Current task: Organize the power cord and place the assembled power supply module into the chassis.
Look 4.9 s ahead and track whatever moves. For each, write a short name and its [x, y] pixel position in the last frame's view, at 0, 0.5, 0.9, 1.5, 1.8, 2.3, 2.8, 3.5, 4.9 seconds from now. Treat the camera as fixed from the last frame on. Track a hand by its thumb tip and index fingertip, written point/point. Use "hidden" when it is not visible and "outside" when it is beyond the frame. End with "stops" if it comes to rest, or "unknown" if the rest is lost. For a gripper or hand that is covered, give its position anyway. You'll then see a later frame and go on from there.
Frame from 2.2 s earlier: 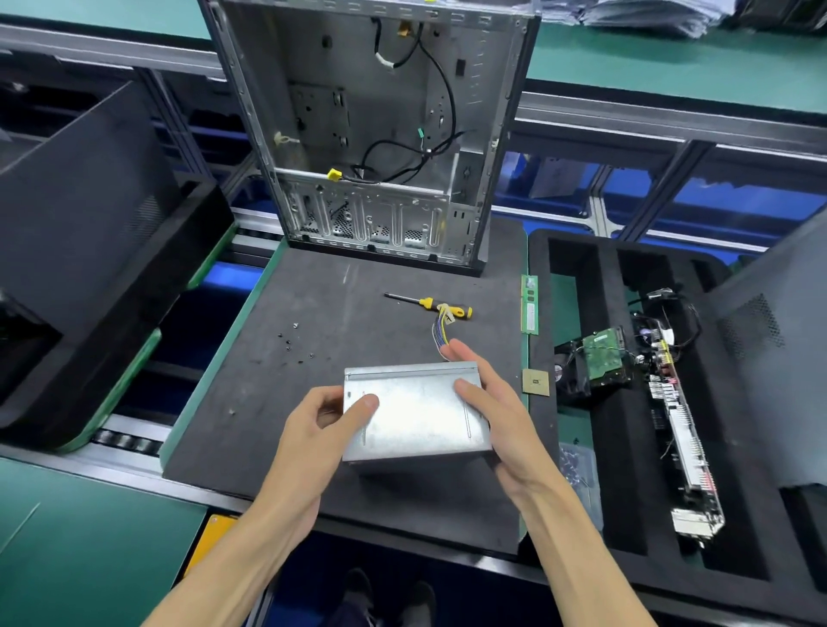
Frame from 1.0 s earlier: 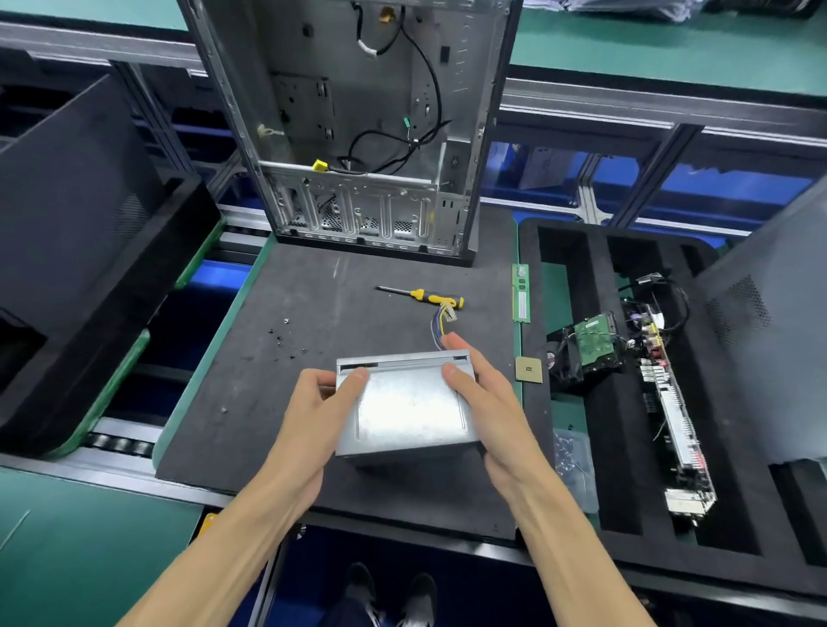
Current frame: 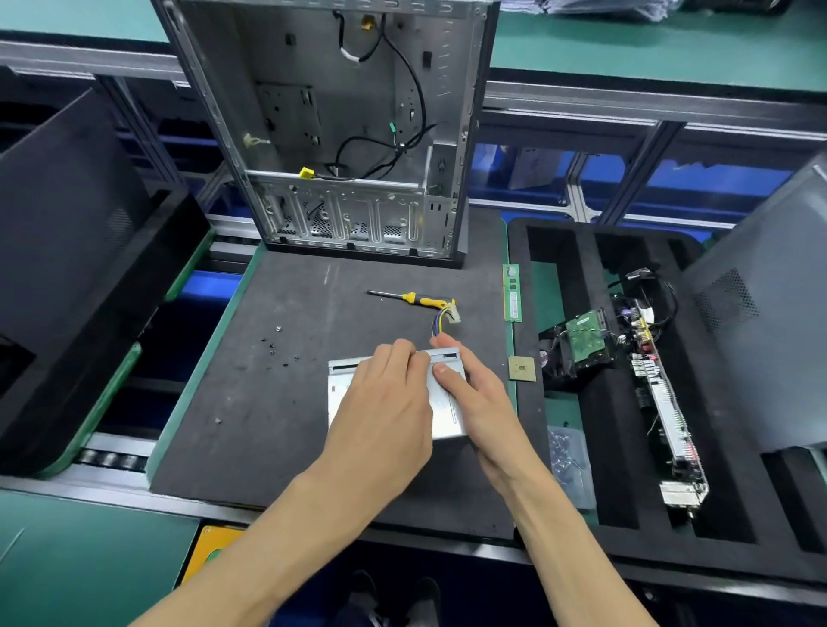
silver power supply unit with wires: [398, 398] [416, 397] [415, 398] [401, 402] [401, 408] [400, 407] [411, 402] [405, 399] [408, 405]
left hand: [413, 400]/[420, 374] [397, 387]/[398, 378] [394, 382]/[398, 367] [386, 384]/[347, 361] [370, 383]/[349, 380] [380, 380]/[344, 377] [400, 380]/[399, 366] [418, 389]/[411, 372] [385, 385]/[395, 371]
right hand: [433, 367]/[429, 337] [433, 366]/[428, 343] [431, 359]/[425, 361] [427, 357]/[423, 359] [427, 367]/[423, 341] [420, 371]/[422, 351] [424, 375]/[425, 356] [420, 372]/[422, 352] [429, 384]/[433, 359]

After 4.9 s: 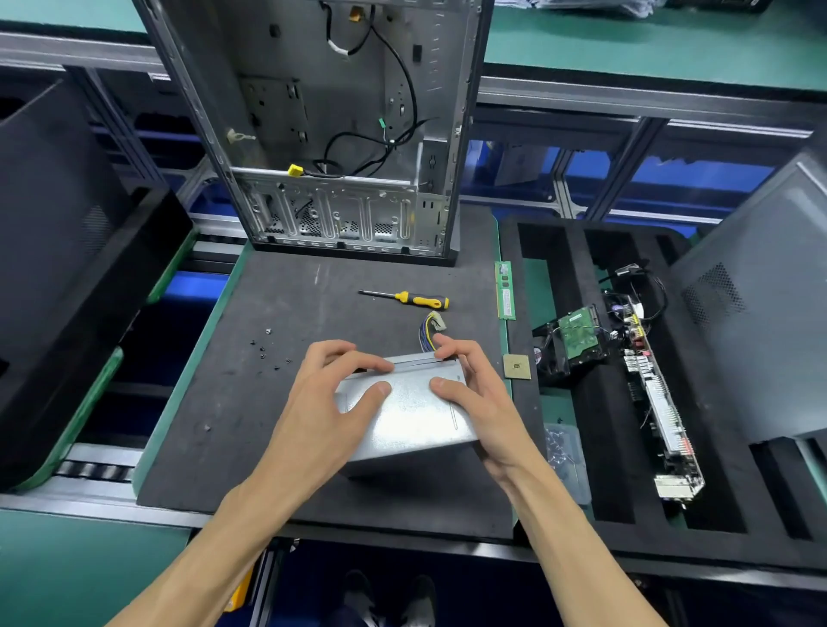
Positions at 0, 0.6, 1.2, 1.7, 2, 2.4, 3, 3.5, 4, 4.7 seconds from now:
silver power supply unit with wires: [407, 408] [404, 409] [397, 408] [395, 406] [397, 403] [396, 403] [398, 396] [396, 395] [378, 401] [396, 393]
left hand: [383, 388]/[393, 374] [383, 383]/[386, 363] [362, 379]/[358, 363] [365, 383]/[361, 367] [365, 378]/[359, 368] [366, 374]/[364, 366] [363, 363]/[362, 371] [379, 460]/[348, 357] [382, 459]/[347, 364] [380, 461]/[350, 369]
right hand: [428, 386]/[431, 360] [430, 383]/[427, 366] [427, 377]/[420, 345] [425, 376]/[418, 347] [423, 374]/[420, 358] [421, 364]/[416, 360] [421, 361]/[422, 359] [421, 356]/[422, 359] [370, 465]/[375, 367] [419, 429]/[423, 318]

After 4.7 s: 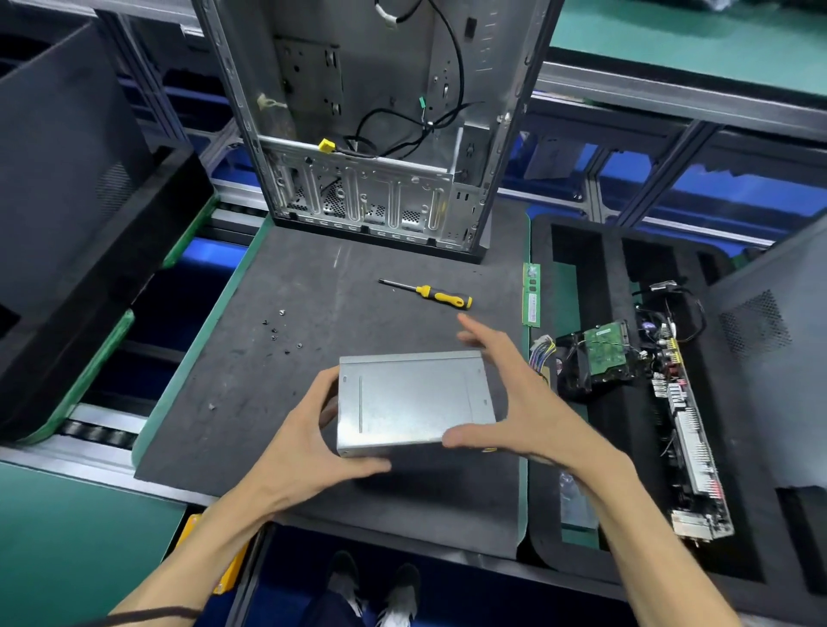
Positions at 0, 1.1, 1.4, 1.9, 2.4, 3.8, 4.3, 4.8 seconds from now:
silver power supply unit with wires: [415, 402] [368, 382] [360, 380] [381, 386] stops
yellow-handled screwdriver: [428, 292] [428, 292] [428, 292] [428, 292] [428, 292] [311, 255] [310, 281] [373, 273]
small dark screw: hidden hidden hidden hidden hidden hidden [258, 320] [291, 250]
left hand: [388, 468]/[366, 366] [342, 359]/[346, 352] [331, 360]/[344, 363] [352, 358]/[363, 370] [350, 350]/[345, 377] [260, 305]/[266, 303] [260, 323]/[259, 325] [284, 251]/[293, 245]
right hand: [436, 443]/[449, 321] [402, 325]/[418, 378] [471, 311]/[485, 329] [471, 358]/[459, 351] [458, 342]/[460, 355] [328, 266]/[326, 267] [319, 285]/[324, 288] [385, 277]/[377, 281]

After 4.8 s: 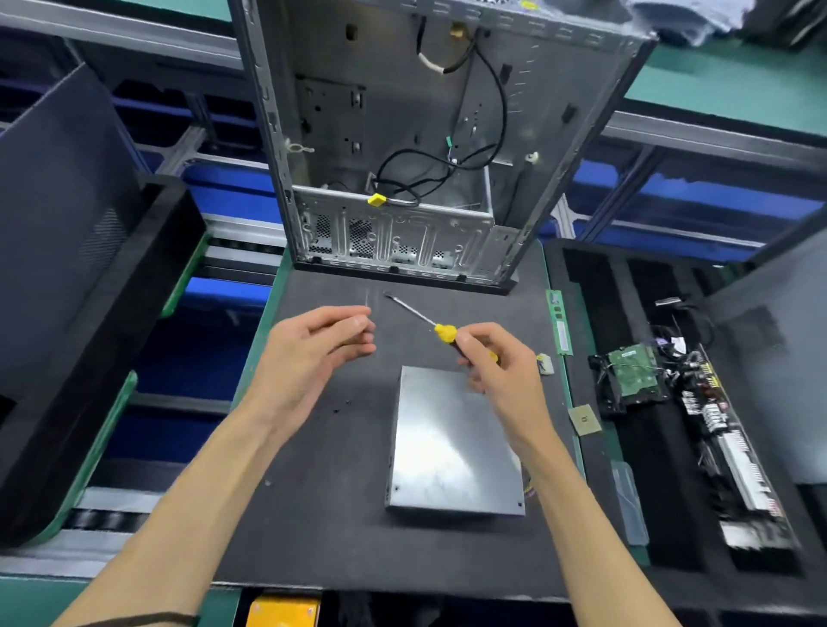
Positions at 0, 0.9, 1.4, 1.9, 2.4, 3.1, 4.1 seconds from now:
yellow-handled screwdriver: [446, 332] [466, 367] [476, 382] [503, 391] [498, 435] [428, 472] [409, 484]
small dark screw: [368, 319] [395, 339] [404, 357] [435, 412] [421, 495] [415, 542] hidden
left hand: [362, 322]/[369, 314] [385, 338]/[397, 337] [393, 358]/[402, 358] [427, 414]/[433, 412] [389, 502]/[384, 485] [400, 502]/[400, 493] [411, 494]/[434, 432]
right hand: [460, 336]/[453, 342] [480, 365]/[476, 371] [488, 384]/[489, 383] [523, 361]/[541, 358] [529, 363]/[526, 408] [411, 428]/[419, 466] [394, 408]/[360, 493]

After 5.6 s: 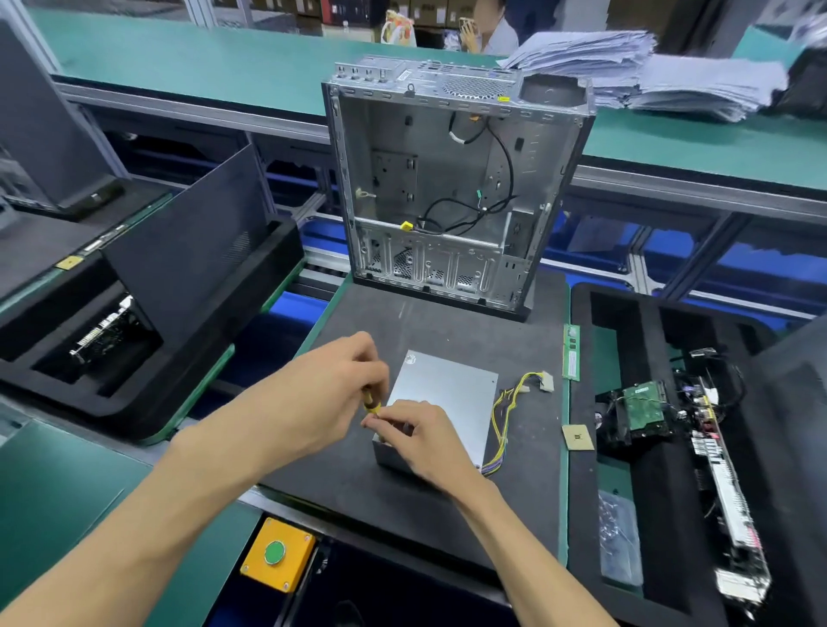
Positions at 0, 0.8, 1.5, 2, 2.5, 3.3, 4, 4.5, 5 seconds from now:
yellow-handled screwdriver: [372, 402] [376, 398] [386, 398] [389, 393] [387, 397] [387, 391] [375, 402] [375, 395] [407, 348]
left hand: [366, 392]/[388, 386] [391, 390]/[376, 378] [388, 398]/[414, 373] [406, 380]/[380, 372] [382, 393]/[397, 391] [396, 398]/[406, 375] [382, 391]/[381, 386] [389, 386]/[385, 378] [359, 298]/[370, 298]
right hand: [369, 417]/[363, 421] [367, 418]/[377, 440] [371, 418]/[381, 443] [370, 418]/[381, 444] [371, 418]/[380, 443] [370, 418]/[381, 444] [368, 420]/[379, 443] [362, 421]/[364, 414] [408, 336]/[405, 341]

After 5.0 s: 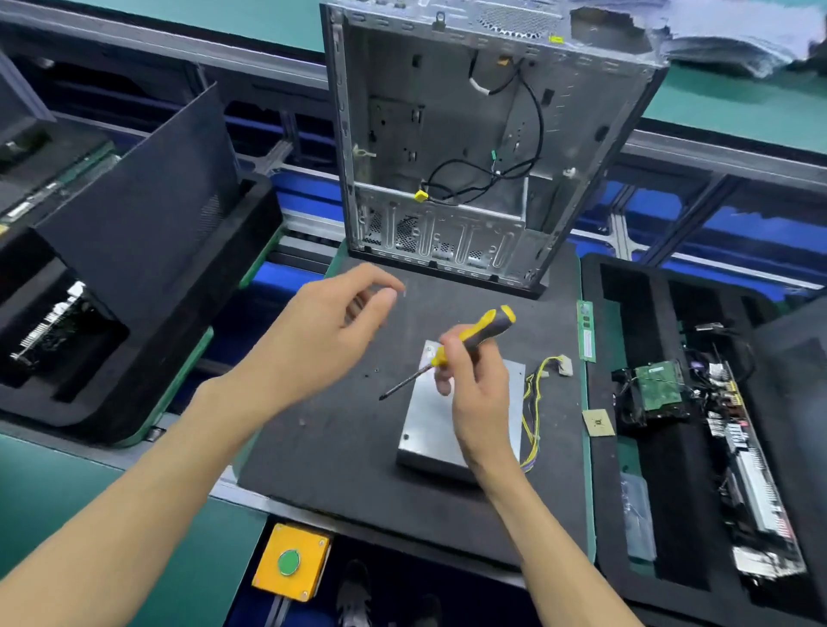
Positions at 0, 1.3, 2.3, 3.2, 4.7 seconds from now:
yellow-handled screwdriver: [447, 353] [474, 361] [569, 399] [568, 417] [551, 430]
small dark screw: hidden [409, 365] [512, 398] [515, 401] [539, 487]
left hand: [392, 297]/[403, 295] [405, 347]/[413, 347] [501, 395]/[512, 400] [509, 396]/[515, 400] [489, 458]/[503, 439]
right hand: [447, 338]/[445, 345] [473, 352]/[472, 361] [579, 388]/[564, 397] [583, 411]/[560, 416] [534, 437]/[548, 442]

